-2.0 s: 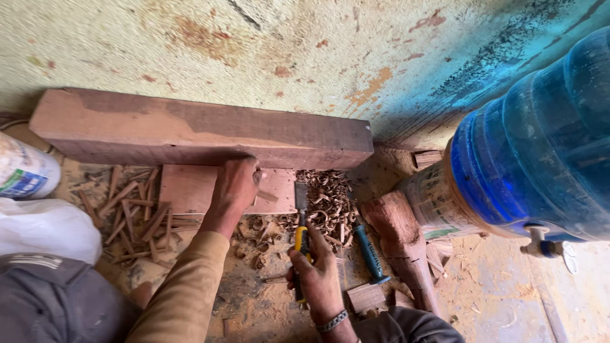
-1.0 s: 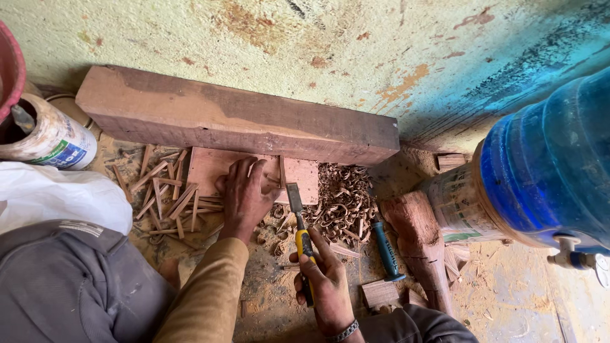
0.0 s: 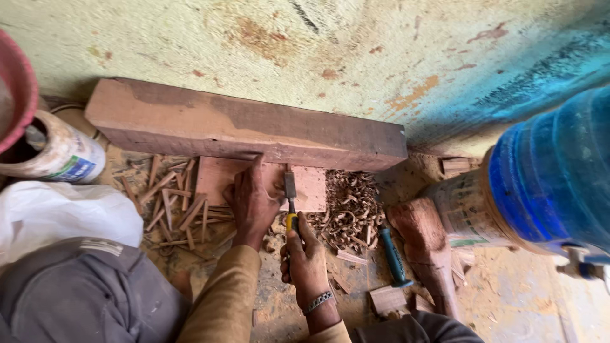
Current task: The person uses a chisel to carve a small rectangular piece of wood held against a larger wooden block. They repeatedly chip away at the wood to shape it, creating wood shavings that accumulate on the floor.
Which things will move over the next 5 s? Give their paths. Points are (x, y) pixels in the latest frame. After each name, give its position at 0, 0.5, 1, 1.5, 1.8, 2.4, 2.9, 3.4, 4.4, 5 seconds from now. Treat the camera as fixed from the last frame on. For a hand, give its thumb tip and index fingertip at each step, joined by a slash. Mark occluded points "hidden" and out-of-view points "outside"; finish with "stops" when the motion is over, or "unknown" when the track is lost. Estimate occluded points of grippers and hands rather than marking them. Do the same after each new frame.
yellow-and-black handled chisel: (292, 223) (292, 228) (324, 226) (310, 253) (294, 249) (293, 250) (287, 244) (303, 230) (299, 252) (291, 238)
left hand: (287, 194)/(257, 151) (289, 189)/(259, 152) (283, 191)/(278, 182) (286, 197)/(265, 174) (282, 196)/(262, 169) (291, 196)/(255, 165) (291, 195)/(253, 164) (291, 204)/(258, 171) (285, 199)/(262, 167) (281, 196)/(257, 158)
right hand: (290, 231)/(299, 213) (293, 233)/(300, 217) (326, 237)/(333, 217) (313, 267)/(320, 244) (295, 263)/(304, 241) (292, 268)/(302, 247) (285, 257)/(298, 237) (302, 231)/(309, 217) (300, 265)/(309, 242) (292, 246)/(300, 227)

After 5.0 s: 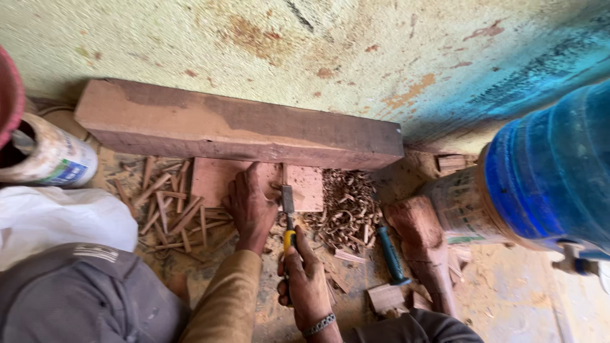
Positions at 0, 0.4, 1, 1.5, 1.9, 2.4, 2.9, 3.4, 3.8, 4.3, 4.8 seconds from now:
yellow-and-black handled chisel: (290, 239) (287, 229) (286, 214) (300, 219) (319, 239) (294, 249) (292, 244) (290, 242) (292, 245) (289, 237) (289, 225)
left hand: (279, 198)/(254, 161) (279, 195)/(250, 158) (282, 198)/(253, 164) (277, 195)/(272, 178) (277, 190)/(269, 186) (281, 198)/(259, 167) (283, 195)/(257, 160) (280, 192)/(255, 162) stops
right hand: (292, 248)/(298, 228) (290, 245)/(296, 224) (289, 218)/(291, 201) (304, 222)/(306, 203) (323, 250)/(327, 227) (296, 259)/(303, 236) (293, 252)/(299, 233) (291, 252)/(296, 229) (295, 254)/(300, 235) (291, 236)/(294, 219) (292, 230)/(294, 213)

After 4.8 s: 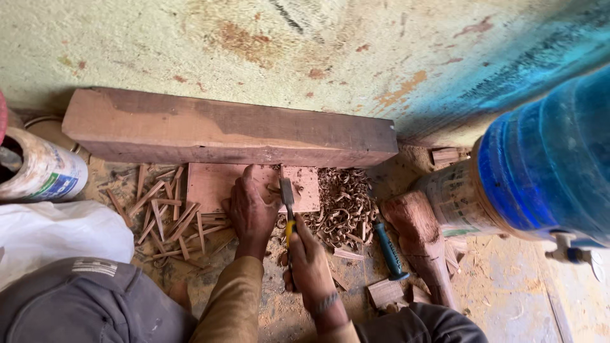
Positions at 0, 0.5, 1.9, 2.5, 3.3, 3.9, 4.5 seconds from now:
yellow-and-black handled chisel: (291, 228) (287, 216) (291, 233) (292, 224) (293, 217) (288, 211) (302, 251)
right hand: (294, 233)/(295, 215) (291, 224)/(294, 206) (294, 243)/(296, 223) (294, 230)/(297, 210) (297, 222)/(299, 204) (287, 219)/(294, 200) (307, 260)/(309, 238)

